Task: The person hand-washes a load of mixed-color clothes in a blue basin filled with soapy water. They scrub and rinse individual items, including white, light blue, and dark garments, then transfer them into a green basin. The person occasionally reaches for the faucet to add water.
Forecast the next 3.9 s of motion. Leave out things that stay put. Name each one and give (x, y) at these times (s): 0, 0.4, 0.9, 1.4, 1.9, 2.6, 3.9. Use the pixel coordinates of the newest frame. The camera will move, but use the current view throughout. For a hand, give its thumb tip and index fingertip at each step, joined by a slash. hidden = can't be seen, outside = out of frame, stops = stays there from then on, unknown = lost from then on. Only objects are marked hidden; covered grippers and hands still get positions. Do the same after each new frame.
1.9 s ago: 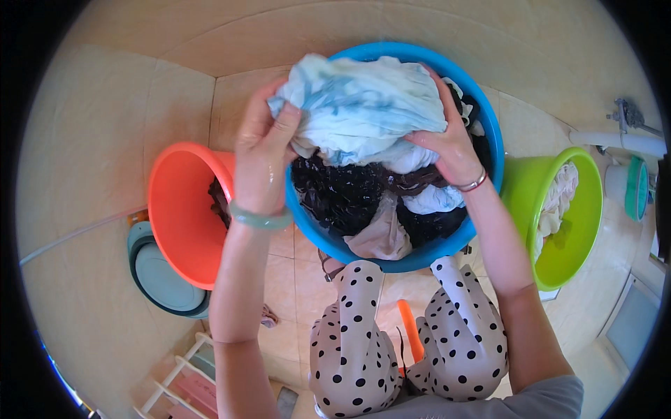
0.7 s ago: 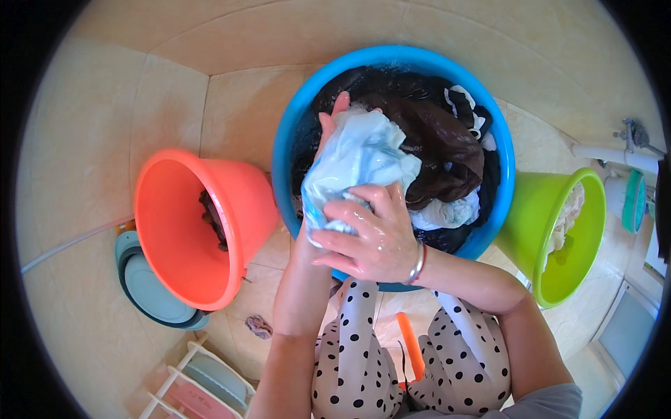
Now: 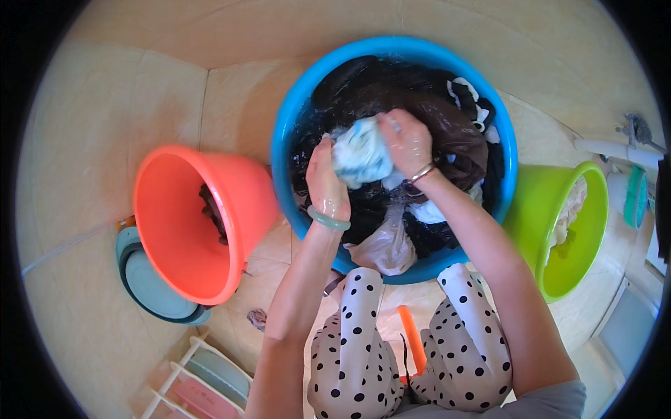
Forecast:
light blue and white tie-dye garment: (362, 152) (362, 148) (363, 156) (366, 157) (354, 134) (355, 189) (411, 199)
left hand: (326, 140)/(333, 133) (341, 141)/(338, 129) (349, 132)/(350, 107) (335, 139)/(345, 138) (355, 155)/(337, 123) (327, 162)/(357, 144) (414, 245)/(435, 223)
right hand: (376, 122)/(383, 123) (370, 138)/(379, 135) (324, 231)/(321, 223) (366, 123)/(372, 129) (371, 144)/(375, 129) (380, 270)/(391, 262) (390, 170)/(366, 161)

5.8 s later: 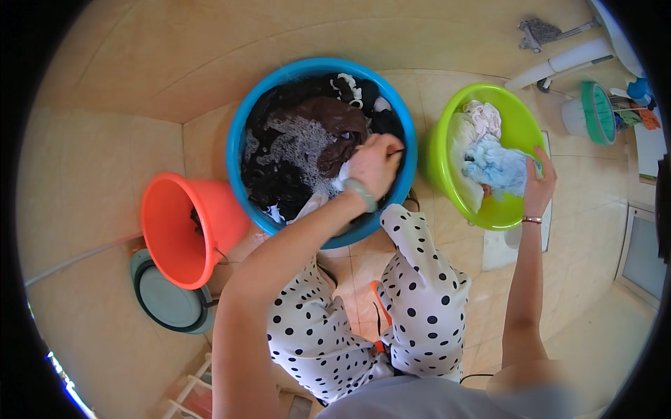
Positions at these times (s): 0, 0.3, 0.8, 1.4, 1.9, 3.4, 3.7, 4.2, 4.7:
white garment with pale blue print: (344, 176) (352, 156) (217, 99) (285, 124) (303, 142) (294, 147) (282, 146) (272, 151) (301, 139)
left hand: (397, 161)/(395, 149) (332, 163)/(325, 152) (98, 150)/(114, 116) (251, 141)/(265, 135) (287, 145)/(279, 141) (277, 152)/(266, 144) (260, 147)/(263, 142) (255, 139)/(272, 144) (292, 156)/(272, 137)
right hand: (530, 157)/(533, 148) (376, 169)/(375, 126) (324, 111)/(328, 94) (289, 107)/(267, 92) (308, 135)/(307, 121) (305, 140)/(308, 130) (281, 158)/(274, 150) (249, 182)/(252, 175) (309, 146)/(307, 121)

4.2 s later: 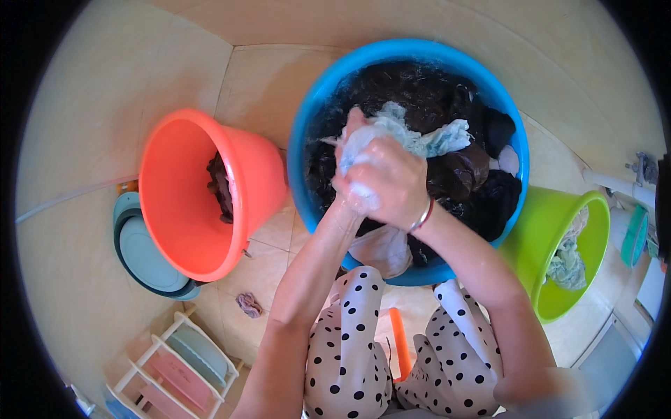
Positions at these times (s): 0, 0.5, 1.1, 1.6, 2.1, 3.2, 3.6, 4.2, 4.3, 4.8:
white garment with pale blue print: (377, 141) (399, 132) (371, 152) (421, 158) (410, 181) (431, 169) (429, 168) (443, 225) (447, 230) (422, 210)
left hand: (359, 113)/(380, 131) (385, 151)/(369, 115) (313, 134)/(350, 131) (397, 152)/(414, 133) (405, 161)/(389, 126) (389, 130)/(406, 115) (397, 145)/(405, 127) (452, 234)/(465, 205) (448, 242)/(470, 221) (438, 268)/(445, 260)
right hand: (342, 181)/(354, 175) (408, 147)/(423, 120) (364, 196)/(365, 196) (449, 124)/(454, 106) (440, 126)/(426, 101) (487, 146)/(464, 124) (474, 132)/(439, 123) (436, 135)/(416, 147) (429, 140)/(409, 149) (374, 174)/(399, 202)

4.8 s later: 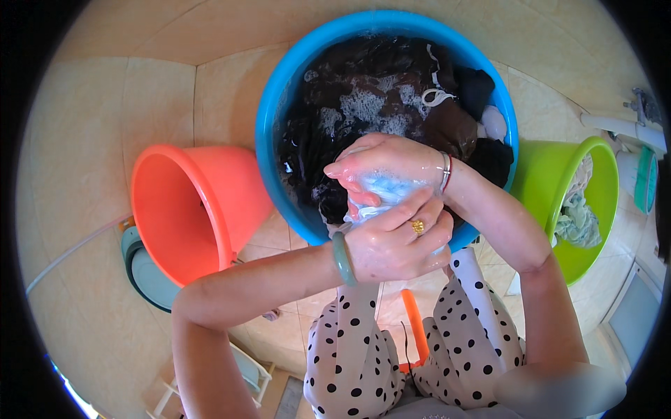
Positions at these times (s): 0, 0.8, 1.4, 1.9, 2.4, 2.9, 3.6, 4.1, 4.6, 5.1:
white garment with pale blue print: (386, 195) (393, 196) (551, 205) (579, 230) (567, 227) stops
dark brown garment: (449, 128) (449, 128) (449, 128) (449, 128) (449, 128) (382, 142) (362, 143) (369, 112) (367, 136) (353, 136)
left hand: (425, 250)/(430, 241) (409, 222)/(426, 214) (540, 187)/(526, 137) (557, 255)/(549, 218) (366, 175)/(373, 141) (362, 172)/(371, 154) (307, 93)/(379, 84) (332, 121)/(347, 104) (352, 135)/(337, 110) (326, 103)/(368, 105)
right hand: (327, 168)/(362, 191) (375, 113)/(374, 142) (567, 199)/(574, 166) (588, 211)/(603, 198) (448, 177)/(460, 120) (396, 130)/(395, 113) (325, 267)/(302, 250) (341, 159)/(354, 155) (387, 132)/(388, 104) (350, 157)/(362, 150)

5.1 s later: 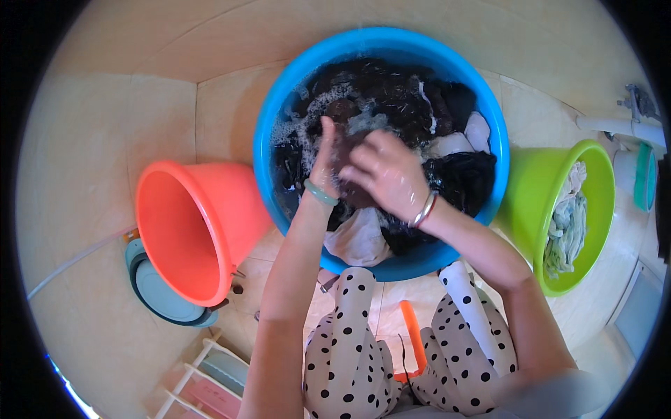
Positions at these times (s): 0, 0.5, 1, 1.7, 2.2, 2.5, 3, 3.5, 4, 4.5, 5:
dark brown garment: (351, 152) (353, 136) (373, 146) (353, 144) (377, 128) (368, 171) (395, 187) (425, 160) (387, 161) (358, 152) (373, 167)
left hand: (325, 119)/(367, 119) (314, 138)/(343, 123) (343, 135)/(345, 125) (321, 105)/(364, 108) (318, 142)/(344, 123) (332, 129)/(345, 121) (356, 157)/(351, 112) (340, 161)/(323, 118) (341, 170)/(331, 137) (346, 208)/(329, 179) (345, 165)/(332, 101)
right hand: (350, 173)/(361, 164) (309, 208)/(324, 201) (402, 101)/(410, 110) (354, 170)/(354, 161) (321, 191)/(336, 188) (348, 129)/(358, 131) (403, 184)/(392, 98) (547, 134)/(518, 100) (455, 134)/(429, 127) (360, 131)/(384, 101) (541, 21)/outside

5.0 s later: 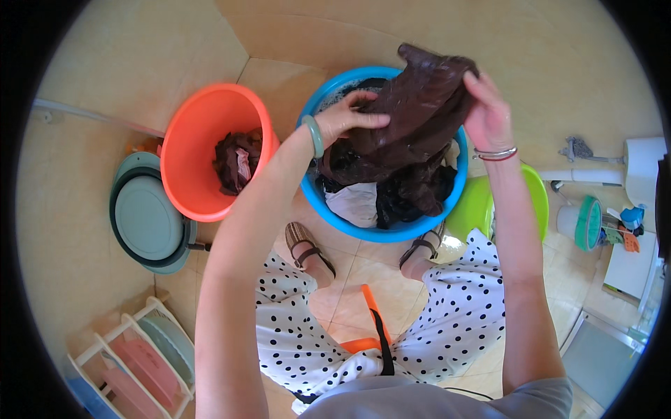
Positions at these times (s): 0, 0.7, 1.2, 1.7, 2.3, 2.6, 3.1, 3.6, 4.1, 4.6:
dark brown garment: (409, 115) (432, 121) (443, 79) (437, 63) (409, 162) (397, 165) (403, 181) (395, 135) (397, 165) (411, 142)
left hand: (387, 121)/(376, 98) (451, 71)/outside outside outside (378, 179)/(414, 185) (392, 167)/(411, 164) (386, 191)/(400, 184) (406, 194)/(388, 171) (396, 168)/(425, 165) (420, 189)/(414, 191)
right hand: (471, 73)/(449, 60) (481, 90)/(455, 65) (445, 130)/(476, 90) (436, 72)/(457, 53) (421, 178)/(444, 158) (450, 191)/(432, 180) (413, 144)/(394, 145) (389, 138)/(403, 124) (429, 163)/(398, 148) (410, 132)/(397, 141)

